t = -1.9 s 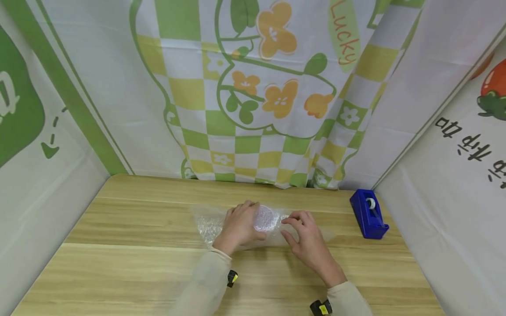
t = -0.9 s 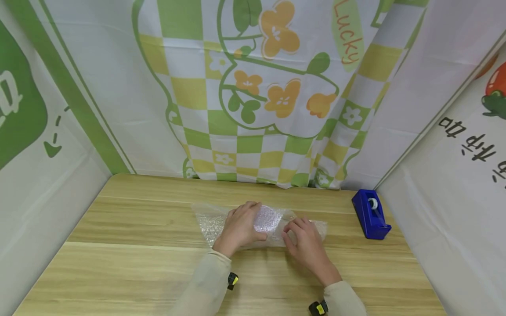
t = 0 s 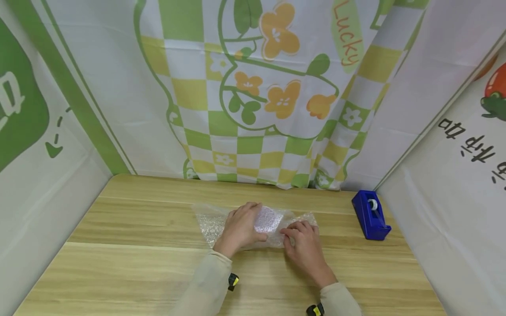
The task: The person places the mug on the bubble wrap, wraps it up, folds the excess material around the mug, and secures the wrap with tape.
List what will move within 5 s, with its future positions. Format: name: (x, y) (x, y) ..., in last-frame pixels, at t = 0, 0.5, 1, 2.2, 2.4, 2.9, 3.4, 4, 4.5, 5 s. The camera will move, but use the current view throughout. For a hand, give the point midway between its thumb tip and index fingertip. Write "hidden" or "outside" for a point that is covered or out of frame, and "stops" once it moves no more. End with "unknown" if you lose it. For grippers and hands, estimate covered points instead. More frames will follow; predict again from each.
right hand: (275, 233) (280, 223) (281, 215) (273, 226) (273, 228) (275, 227) (274, 225) (275, 221) (281, 213) (280, 211)

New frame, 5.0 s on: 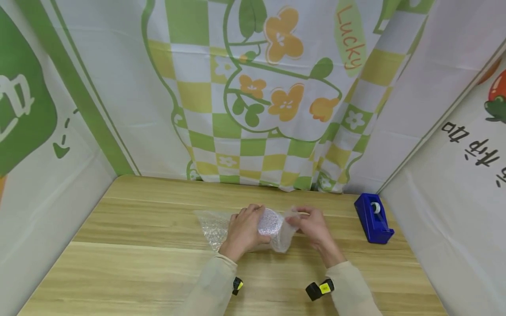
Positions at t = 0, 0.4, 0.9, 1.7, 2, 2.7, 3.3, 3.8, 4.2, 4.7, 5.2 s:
right hand: (282, 213) (277, 211) (280, 213) (274, 209) (273, 211) (266, 218) stops

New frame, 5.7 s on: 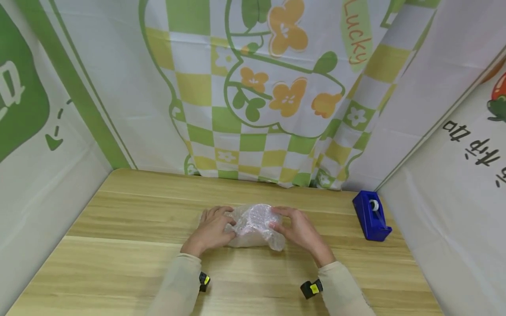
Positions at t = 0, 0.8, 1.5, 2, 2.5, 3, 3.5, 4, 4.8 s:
left hand: (229, 228) (228, 228) (228, 229) (227, 226) (228, 225) (226, 223) (229, 221) (231, 222) (239, 211)

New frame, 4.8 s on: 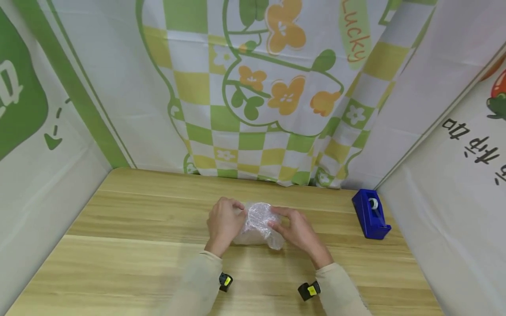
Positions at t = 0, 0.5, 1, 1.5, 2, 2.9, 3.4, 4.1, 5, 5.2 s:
left hand: (238, 210) (237, 201) (248, 206) (251, 208) (257, 218) (255, 220) (254, 219) (250, 212) stops

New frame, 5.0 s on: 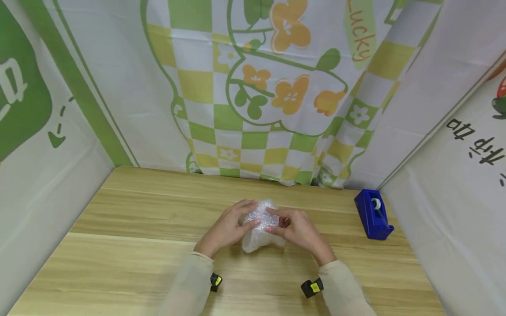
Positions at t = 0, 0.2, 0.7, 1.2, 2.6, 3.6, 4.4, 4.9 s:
right hand: (260, 218) (260, 218) (261, 218) (287, 214) (375, 221) (378, 224) (380, 230) (383, 232)

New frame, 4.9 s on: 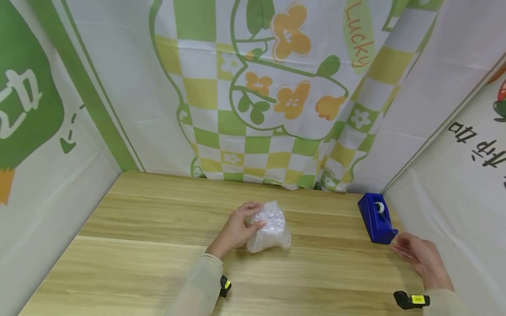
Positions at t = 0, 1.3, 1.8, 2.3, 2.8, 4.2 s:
piece of clear tape: (394, 235) (392, 234) (392, 234) (390, 235) (389, 235) (359, 223)
right hand: (387, 235) (382, 236) (382, 234) (382, 231) (382, 231) (350, 223)

